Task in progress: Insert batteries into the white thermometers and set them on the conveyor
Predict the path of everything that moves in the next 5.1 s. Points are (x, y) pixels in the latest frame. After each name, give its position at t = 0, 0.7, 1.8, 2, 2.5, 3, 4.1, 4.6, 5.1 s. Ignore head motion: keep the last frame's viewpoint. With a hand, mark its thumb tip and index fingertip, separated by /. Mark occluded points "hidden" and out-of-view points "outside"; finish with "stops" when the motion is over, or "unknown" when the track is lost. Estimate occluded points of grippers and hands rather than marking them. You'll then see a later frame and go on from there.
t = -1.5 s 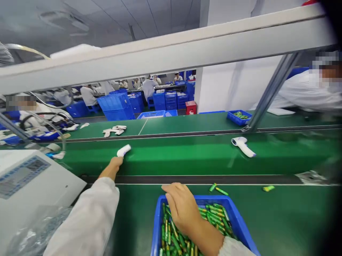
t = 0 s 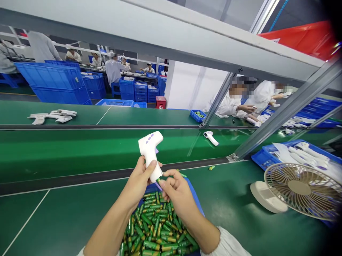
white and purple thermometer: (151, 152) (136, 156) (150, 157) (155, 159) (157, 162) (158, 164) (162, 161) stops
green and gold battery: (159, 180) (143, 166) hidden hidden hidden hidden hidden hidden hidden
left hand: (159, 159)/(158, 159) (139, 156)/(144, 157) (155, 158)/(160, 161) (161, 161)/(165, 166) (161, 163)/(166, 169) (163, 165)/(167, 175) (124, 158)/(119, 149) (119, 151)/(125, 147) (109, 150)/(116, 148)
right hand: (160, 180)/(162, 178) (163, 206)/(160, 204) (170, 180)/(168, 172) (168, 181)/(172, 180) (160, 209)/(169, 178) (165, 187)/(163, 188) (153, 195)/(148, 195) (130, 243)/(135, 212) (126, 236)/(132, 220)

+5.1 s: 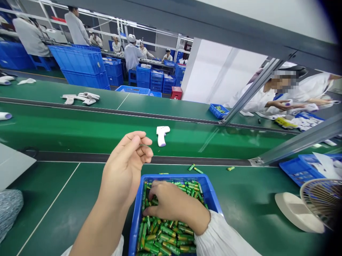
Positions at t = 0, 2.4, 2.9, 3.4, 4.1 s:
right hand: (144, 218)/(149, 204) (161, 203)/(157, 187) (196, 238)/(182, 206) (197, 208)/(193, 206) (169, 151)/(167, 146)

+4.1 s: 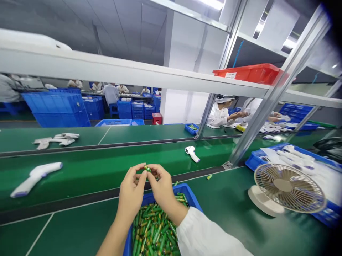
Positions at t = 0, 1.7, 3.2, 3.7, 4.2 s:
white and purple thermometer: (36, 176) (94, 161) (129, 171) (143, 167) (142, 169)
pair of green and gold batteries: (148, 169) (142, 175) (134, 184) (139, 185) hidden
left hand: (147, 171)/(145, 165) (95, 159)/(86, 167) (132, 173)/(138, 178) (140, 175)/(142, 175) (138, 175)/(137, 180)
right hand: (148, 172)/(147, 167) (144, 174)/(143, 174) (140, 192)/(131, 188) (134, 195)/(136, 175) (139, 184)/(137, 183)

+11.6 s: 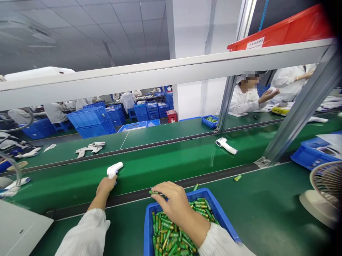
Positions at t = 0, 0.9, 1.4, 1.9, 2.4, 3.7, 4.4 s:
white and purple thermometer: hidden (128, 185) (140, 187) (142, 188) (141, 185) hidden (148, 165)
pair of green and gold batteries: (154, 192) (144, 194) (148, 195) (158, 191) hidden hidden hidden
right hand: (154, 194)/(150, 191) (153, 200)/(143, 201) (155, 195)/(144, 191) (151, 201)/(149, 184) (153, 192)/(149, 185) (156, 190)/(152, 192) (168, 229)/(171, 227)

